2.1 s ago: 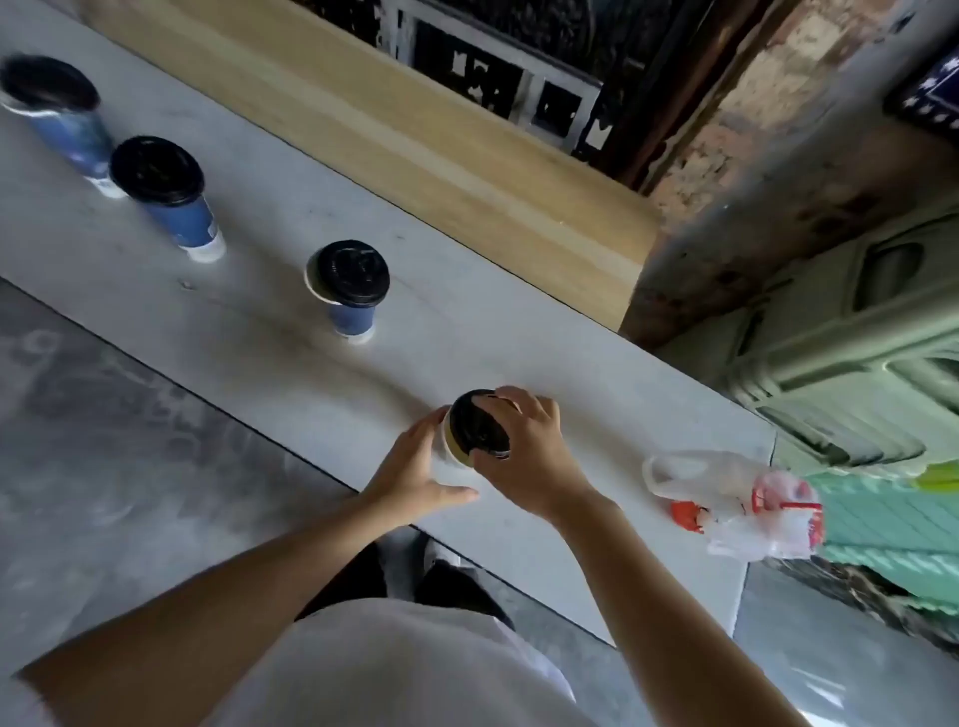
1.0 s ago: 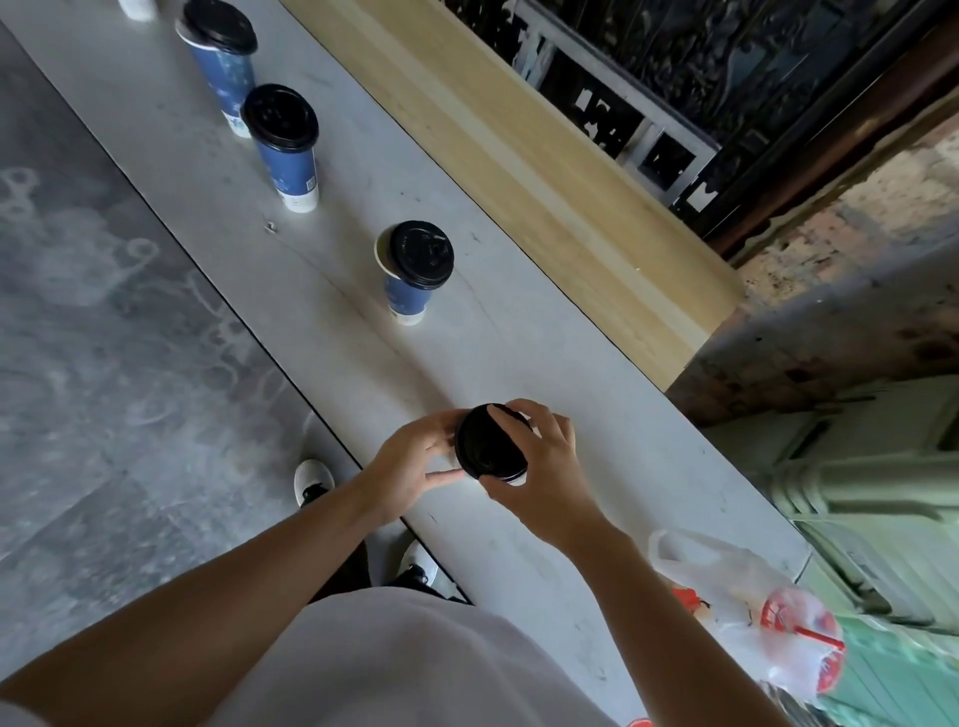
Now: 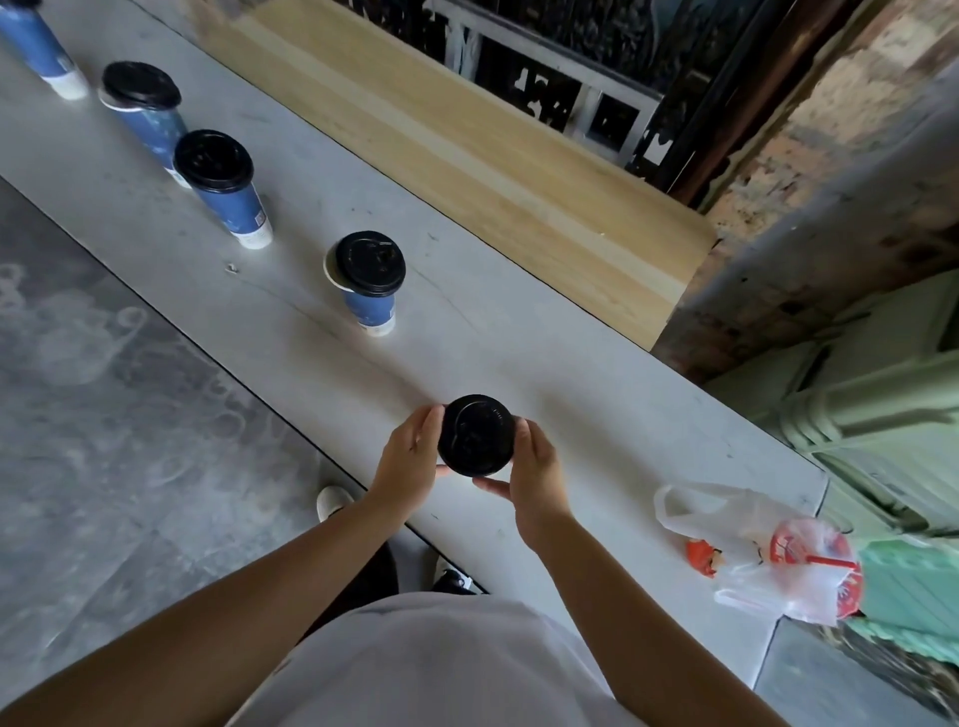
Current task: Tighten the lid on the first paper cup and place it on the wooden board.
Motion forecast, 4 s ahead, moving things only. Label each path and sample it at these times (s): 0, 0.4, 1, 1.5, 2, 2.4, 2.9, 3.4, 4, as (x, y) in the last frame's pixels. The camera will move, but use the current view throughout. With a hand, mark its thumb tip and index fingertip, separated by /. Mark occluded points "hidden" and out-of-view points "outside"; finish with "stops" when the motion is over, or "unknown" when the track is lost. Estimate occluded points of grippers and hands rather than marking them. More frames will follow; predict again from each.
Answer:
left hand: (438, 408)/(458, 424) (440, 406)/(456, 423) (445, 408)/(453, 419) (448, 405)/(452, 422) (437, 420)/(454, 416) (450, 398)/(450, 425) (449, 401)/(466, 407) (448, 410)/(482, 395) (481, 474)/(490, 393)
right hand: (516, 422)/(491, 423) (513, 423)/(491, 418) (524, 423)/(497, 417) (526, 422)/(500, 414) (517, 430)/(500, 421) (526, 413)/(498, 415) (522, 419)/(501, 419) (522, 416)/(495, 418) (480, 468)/(499, 407)

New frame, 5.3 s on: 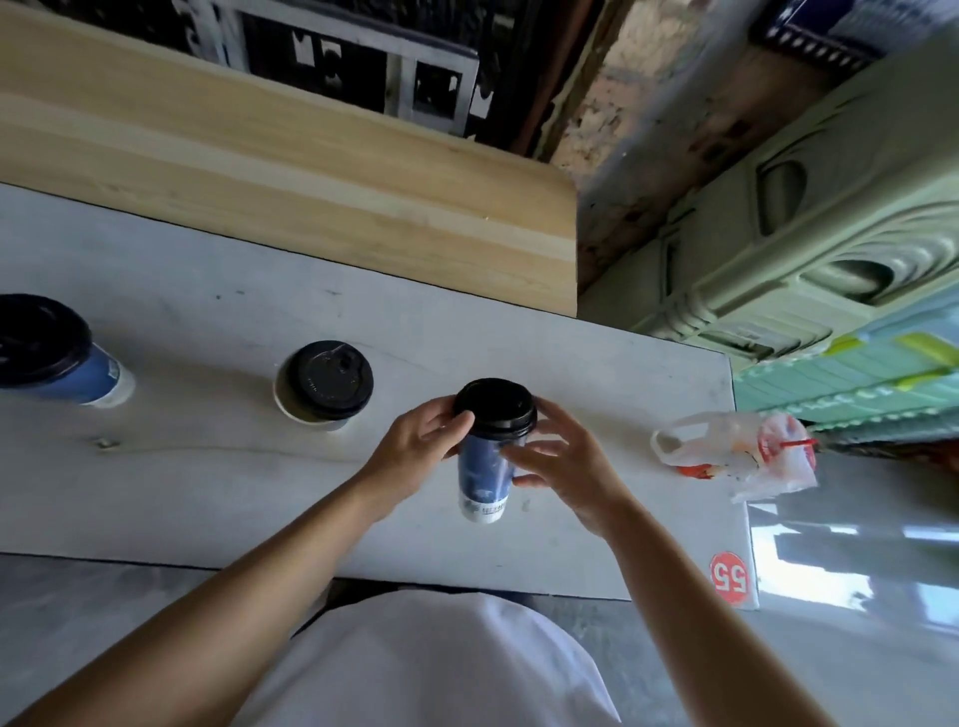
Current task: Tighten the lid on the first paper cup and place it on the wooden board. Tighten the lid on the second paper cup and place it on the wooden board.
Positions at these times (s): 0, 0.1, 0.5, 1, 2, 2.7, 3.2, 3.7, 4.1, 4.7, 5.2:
blue paper cup with black lid: (490, 442) (498, 427) (550, 363) (510, 238) (543, 240) (488, 209) (516, 227) (517, 252) stops
left hand: (477, 417)/(479, 404) (473, 393)/(488, 393) (483, 383)/(474, 386) (463, 416)/(414, 386) (463, 411)/(413, 381) (455, 406)/(416, 383) (453, 405)/(414, 383) (453, 404)/(412, 384) (452, 406)/(411, 384) (455, 413)/(421, 385) (369, 527)/(378, 513)
right hand: (503, 454)/(519, 399) (504, 441)/(520, 383) (540, 397)/(539, 322) (529, 261)/(500, 201) (546, 265)/(545, 225) (474, 228)/(490, 205) (506, 261)/(516, 230) (498, 288)/(517, 255) (494, 289)/(518, 256) (514, 387)/(526, 370) (413, 436)/(418, 416)

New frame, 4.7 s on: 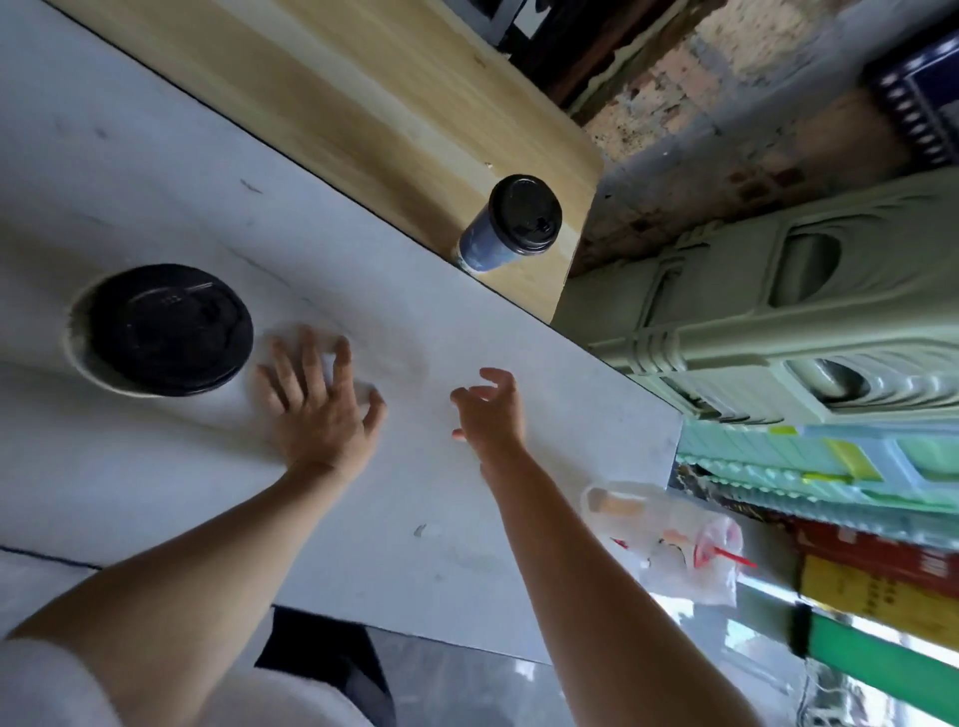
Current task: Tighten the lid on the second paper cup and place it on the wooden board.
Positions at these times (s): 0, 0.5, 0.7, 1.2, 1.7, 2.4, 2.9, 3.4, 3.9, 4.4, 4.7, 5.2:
blue paper cup with black lid: (165, 330) (165, 330) (165, 330) (165, 330) (174, 337) (185, 364) (205, 362) (211, 368) (212, 365) (211, 373) (209, 402) (221, 405)
left hand: (372, 398)/(340, 349) (202, 524)/(225, 503) (123, 486)/(141, 479) (145, 441)/(82, 258) (200, 412)/(160, 314) (156, 430)/(177, 330) (132, 317)/(167, 328) (122, 317)/(170, 336) (125, 321)/(168, 330) (115, 348)/(168, 341) (117, 360)/(141, 389) (137, 360)/(187, 368)
right hand: (453, 392)/(474, 374) (296, 433)/(314, 402) (285, 435)/(303, 402) (167, 384)/(243, 272) (166, 377)/(204, 254) (186, 416)/(183, 306) (182, 398)/(274, 302) (272, 359)/(233, 350) (278, 359)/(248, 352) (275, 363)/(240, 357) (280, 387)/(238, 371) (286, 394)/(247, 389)

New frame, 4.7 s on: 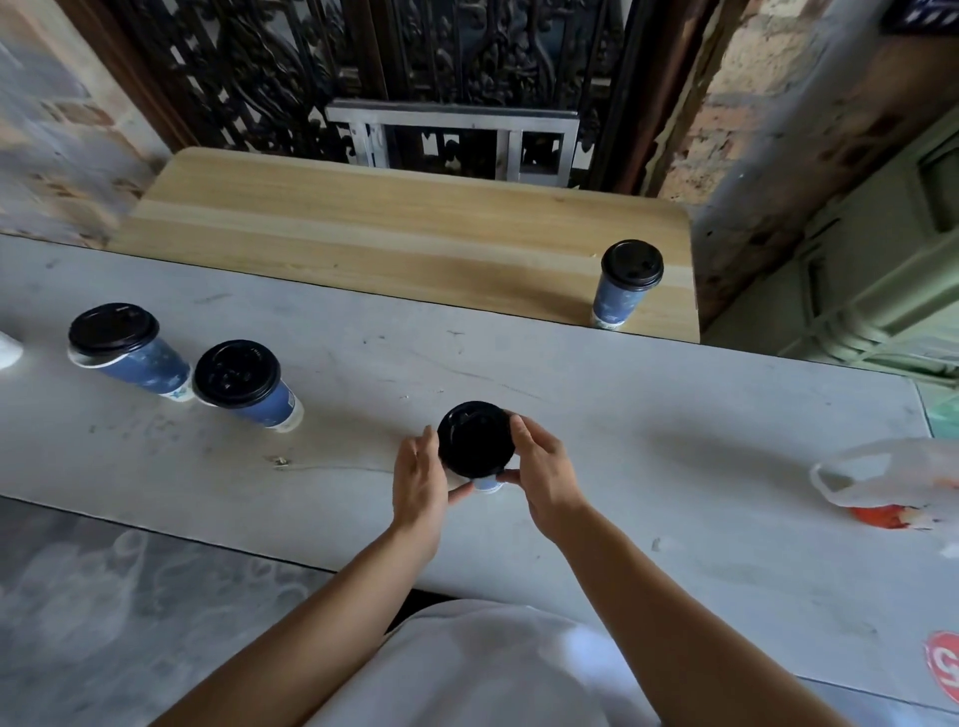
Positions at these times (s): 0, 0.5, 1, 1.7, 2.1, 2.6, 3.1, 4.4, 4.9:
blue paper cup with black lid: (477, 442) (483, 445) (483, 443) (485, 449) (484, 448) (484, 452) (475, 459) (461, 442) (453, 391)
left hand: (430, 427)/(443, 442) (439, 423)/(461, 425) (441, 424)/(466, 417) (446, 420)/(463, 428) (446, 419)/(470, 409) (439, 439)/(455, 427) (443, 425)/(449, 433) (420, 427)/(438, 430) (400, 355)/(441, 379)
right hand: (514, 418)/(488, 415) (517, 425)/(494, 430) (515, 422)/(496, 428) (517, 421)/(494, 427) (518, 425)/(494, 426) (518, 431)/(500, 433) (505, 426)/(483, 437) (485, 435)/(469, 434) (447, 403)/(455, 369)

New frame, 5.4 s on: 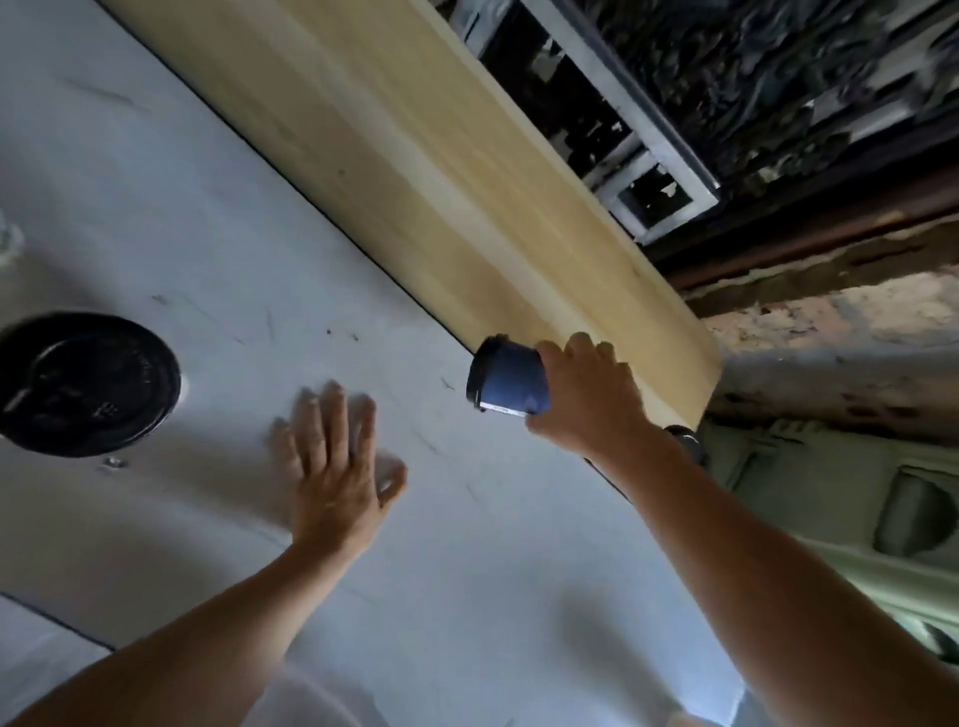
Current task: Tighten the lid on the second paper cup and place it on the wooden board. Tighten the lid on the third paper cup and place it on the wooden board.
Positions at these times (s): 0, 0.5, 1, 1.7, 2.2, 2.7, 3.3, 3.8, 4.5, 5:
blue paper cup with black lid: (524, 381) (600, 283) (600, 276) (551, 317) (538, 335) stops
blue paper cup with black lid: (85, 384) (85, 384) (85, 384) (85, 384) (85, 384) (85, 384) (85, 384) (85, 384) (98, 387) (108, 420)
left hand: (395, 470)/(358, 402) (395, 465)/(359, 403) (397, 463)/(360, 402) (395, 463)/(360, 401) (393, 460)/(359, 402) (396, 463)/(360, 403) (326, 518)/(324, 473) outside (83, 462)/(125, 346) (93, 492)/(149, 374)
right hand: (530, 405)/(545, 354) (609, 296)/(597, 262) (600, 294)/(588, 256) (513, 339)/(554, 317) (494, 353)/(554, 338) (487, 370)/(539, 363) (403, 521)/(418, 488) (192, 510)/(222, 460) (22, 438)/(109, 314) (54, 472)/(132, 347)

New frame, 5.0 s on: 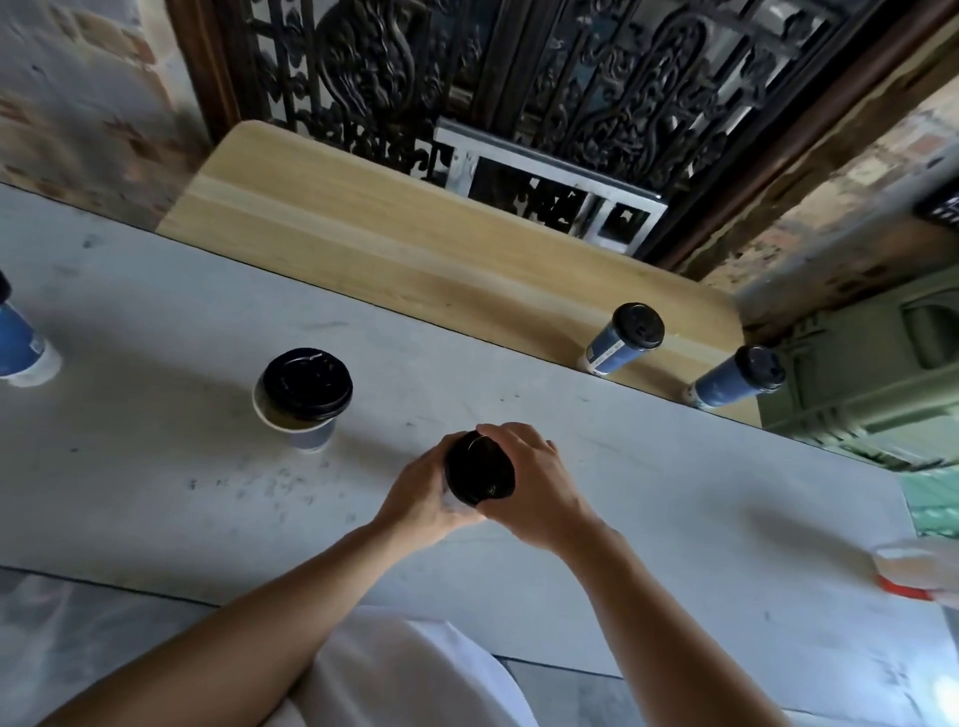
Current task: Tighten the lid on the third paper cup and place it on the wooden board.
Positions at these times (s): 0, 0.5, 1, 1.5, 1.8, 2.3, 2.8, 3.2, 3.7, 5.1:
blue paper cup with black lid: (477, 471) (480, 469) (478, 470) (478, 467) (477, 475) (478, 475) (478, 473) (478, 479) (477, 481) (539, 381)
left hand: (494, 509)/(482, 438) (455, 432)/(473, 440) (450, 434)/(468, 440) (449, 441)/(469, 443) (448, 434)/(449, 456) (457, 430)/(459, 451) (458, 429)/(482, 436) (462, 434)/(463, 454) (463, 438)/(504, 440) (453, 465)/(406, 438)
right hand: (485, 497)/(479, 421) (478, 473)/(495, 427) (519, 458)/(496, 455) (515, 463)/(496, 459) (520, 471)/(499, 462) (524, 463)/(498, 459) (524, 461)/(498, 458) (525, 469)/(500, 461) (525, 466)/(501, 460) (537, 412)/(531, 354)

